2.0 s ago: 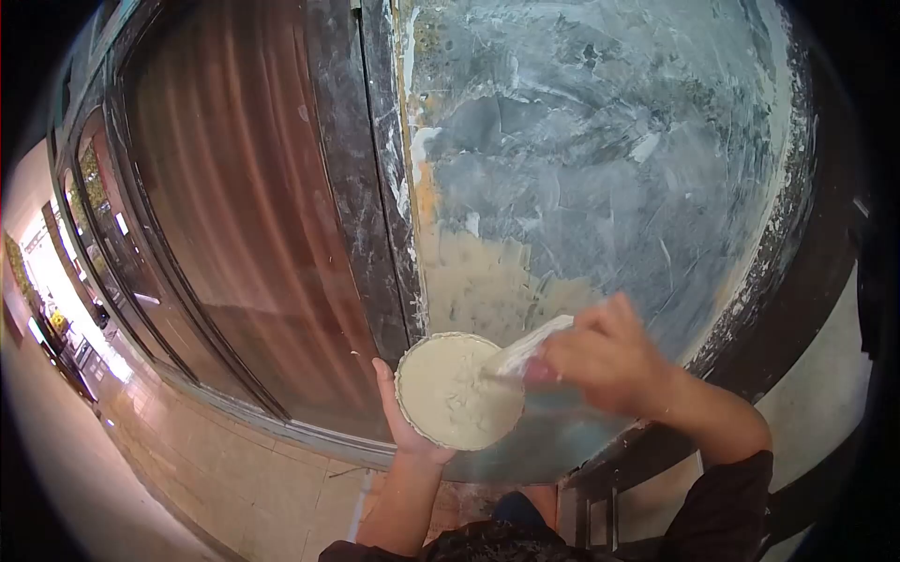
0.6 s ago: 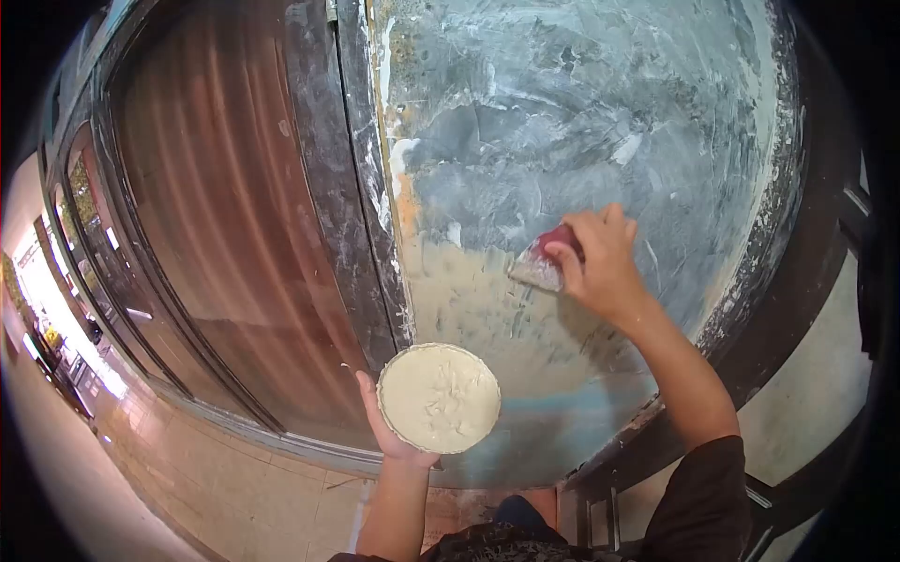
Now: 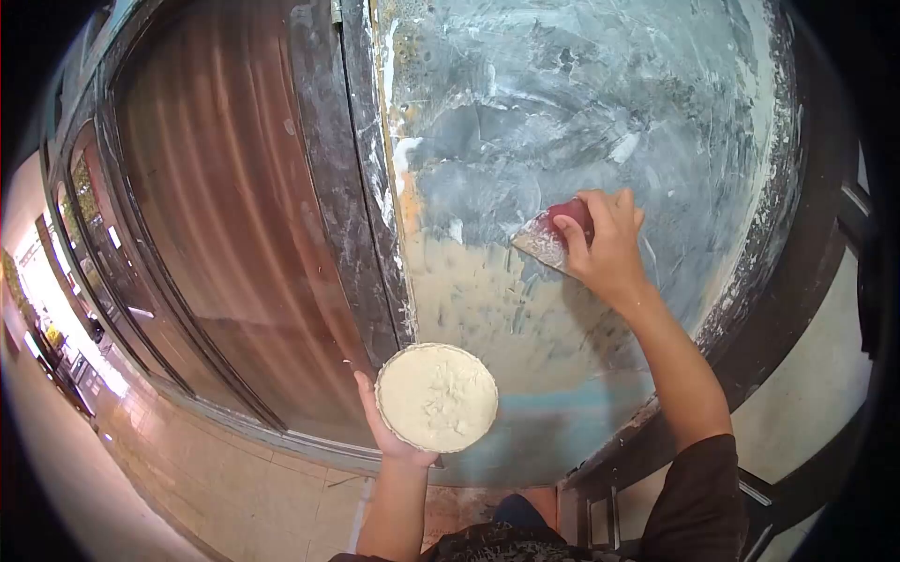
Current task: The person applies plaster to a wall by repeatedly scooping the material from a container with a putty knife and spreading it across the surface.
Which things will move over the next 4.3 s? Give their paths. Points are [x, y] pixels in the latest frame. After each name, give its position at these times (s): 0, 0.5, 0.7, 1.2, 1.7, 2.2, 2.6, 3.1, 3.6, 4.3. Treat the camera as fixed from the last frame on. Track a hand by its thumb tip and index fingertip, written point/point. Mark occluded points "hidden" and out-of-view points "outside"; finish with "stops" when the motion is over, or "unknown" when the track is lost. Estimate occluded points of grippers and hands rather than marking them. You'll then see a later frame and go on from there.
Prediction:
round container of plaster: hidden [432, 402] [433, 402] [434, 404] [436, 406] [434, 411] [436, 412] [456, 418] [453, 420] [516, 410]
red putty knife: [554, 236] [549, 264] [561, 244] [557, 246] [532, 285] [547, 251] [546, 260] [542, 378] [539, 365] [639, 349]
right hand: [560, 222]/[572, 204] [557, 252]/[566, 234] [563, 238]/[572, 220] [564, 234]/[574, 215] [540, 277]/[544, 259] [548, 252]/[555, 234] [552, 257]/[561, 239] [524, 349]/[535, 335] [575, 370]/[566, 360] [639, 409]/[658, 397]

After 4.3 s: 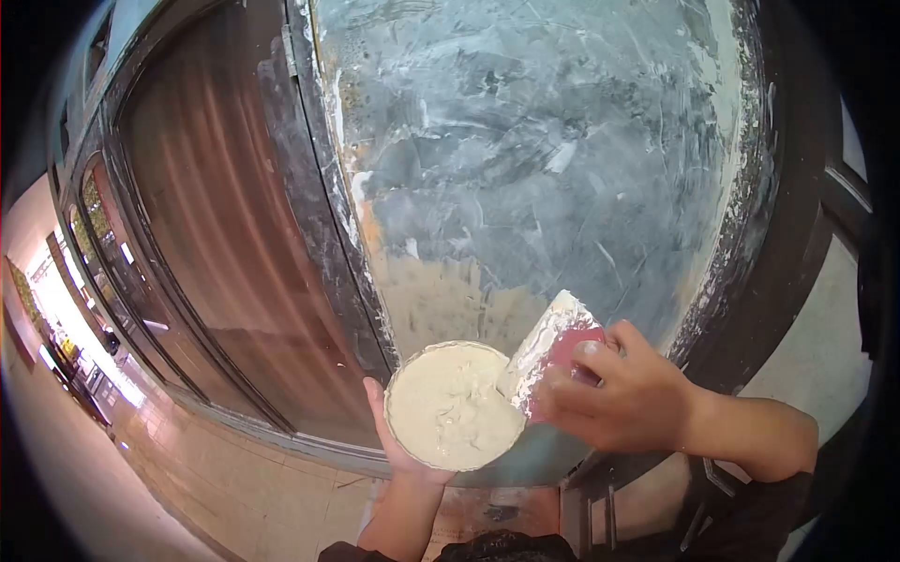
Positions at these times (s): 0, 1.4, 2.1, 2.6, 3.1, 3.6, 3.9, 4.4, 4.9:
round container of plaster: [456, 405] [457, 373] [411, 364] [412, 359] [413, 354] [412, 357] stops
red putty knife: [553, 353] [527, 311] [506, 265] [504, 269] [513, 256] [510, 278] [517, 268] [505, 293] [513, 285]
left hand: [367, 382]/[439, 351] [373, 350]/[443, 322] [343, 348]/[396, 322] unknown
right hand: [553, 409]/[574, 399] [547, 340]/[541, 329] [526, 263]/[519, 243] [524, 265]/[518, 246] [532, 256]/[529, 236] [528, 276]/[524, 261] [540, 262]/[539, 245] [528, 285]/[524, 270] [534, 287]/[530, 270]

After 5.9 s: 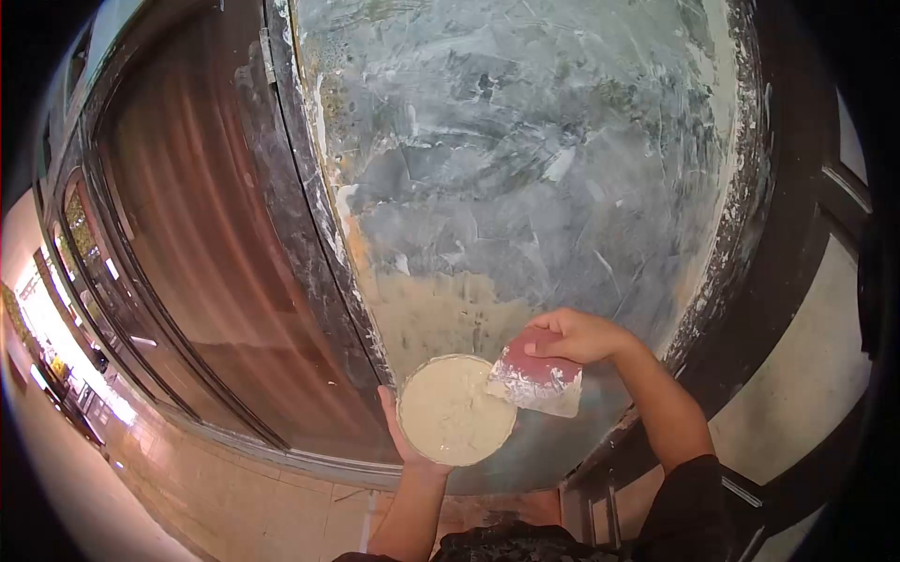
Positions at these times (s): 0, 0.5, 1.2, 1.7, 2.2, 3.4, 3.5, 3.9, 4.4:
round container of plaster: [456, 410] [485, 447] [439, 454] [423, 457] [427, 456] [443, 457] stops
red putty knife: [537, 375] [563, 404] [493, 437] [503, 445] [485, 454] [488, 452] stops
left hand: [379, 389]/[448, 362] [411, 434]/[472, 405] [377, 443]/[425, 421] [366, 442]/[413, 425] [369, 437]/[419, 425] unknown
right hand: [526, 352]/[518, 349] [552, 384]/[543, 385] [524, 455]/[500, 443] [519, 470]/[500, 458] [496, 481]/[471, 474] [497, 482]/[472, 475] [495, 482]/[472, 476] [496, 481]/[474, 476] [497, 478]/[478, 471]

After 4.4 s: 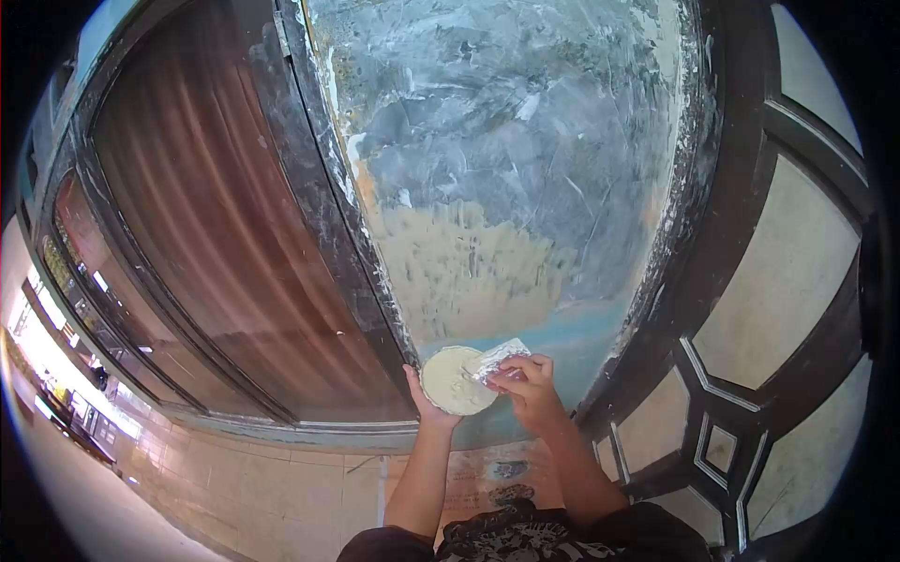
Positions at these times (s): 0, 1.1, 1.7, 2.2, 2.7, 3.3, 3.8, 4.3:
round container of plaster: [460, 381] [485, 376] [495, 383] [481, 380] [483, 378] [486, 380] stops
red putty knife: [501, 362] [539, 346] [582, 320] [571, 319] stops
left hand: [402, 366]/[451, 349] [425, 368]/[467, 346] [441, 386]/[475, 358] [428, 387]/[458, 358] [431, 385]/[461, 355] [433, 387]/[464, 357] stops
right hand: [508, 388]/[490, 381] [553, 350]/[549, 344] [590, 315]/[591, 315] [579, 315]/[578, 314] stops

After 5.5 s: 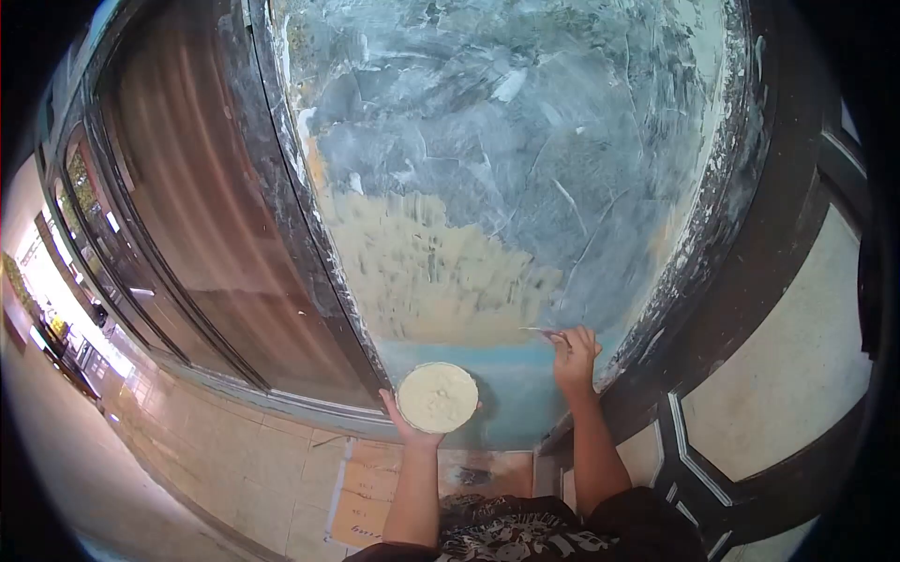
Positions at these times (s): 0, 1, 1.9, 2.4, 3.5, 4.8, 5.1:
red putty knife: [548, 334] [496, 356] [486, 370] [484, 374] [552, 339] [548, 340] [555, 329]
left hand: [379, 392]/[422, 368] [386, 383]/[432, 360] [391, 380]/[440, 359] [395, 381]/[443, 361] [389, 388]/[436, 367] stops
right hand: [555, 336]/[554, 337] [505, 378]/[494, 375] [490, 398]/[479, 396] [488, 402]/[477, 398] [568, 335]/[569, 331] [561, 335]/[566, 334] [564, 328]/[568, 327]

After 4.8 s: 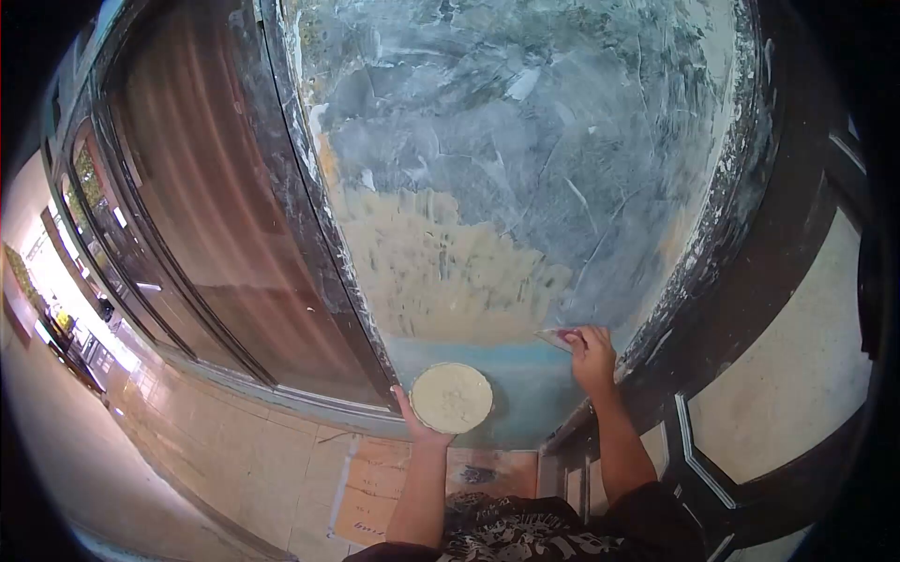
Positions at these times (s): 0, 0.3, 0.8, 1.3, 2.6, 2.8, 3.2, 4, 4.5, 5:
round container of plaster: [451, 398] [450, 396] [451, 398] [452, 400] [456, 401] [456, 401] [463, 389] stops
red putty knife: [557, 339] [564, 328] [562, 333] [556, 343] [577, 311] [558, 337] [517, 357] [511, 352] [532, 350] [570, 328]
right hand: [570, 335]/[575, 333] [574, 327]/[577, 326] [574, 333]/[577, 331] [568, 341]/[571, 339] [589, 307]/[594, 306] [572, 334]/[574, 331] [533, 378]/[518, 374] [522, 383]/[509, 379] [552, 363]/[544, 356] [582, 324]/[585, 321]

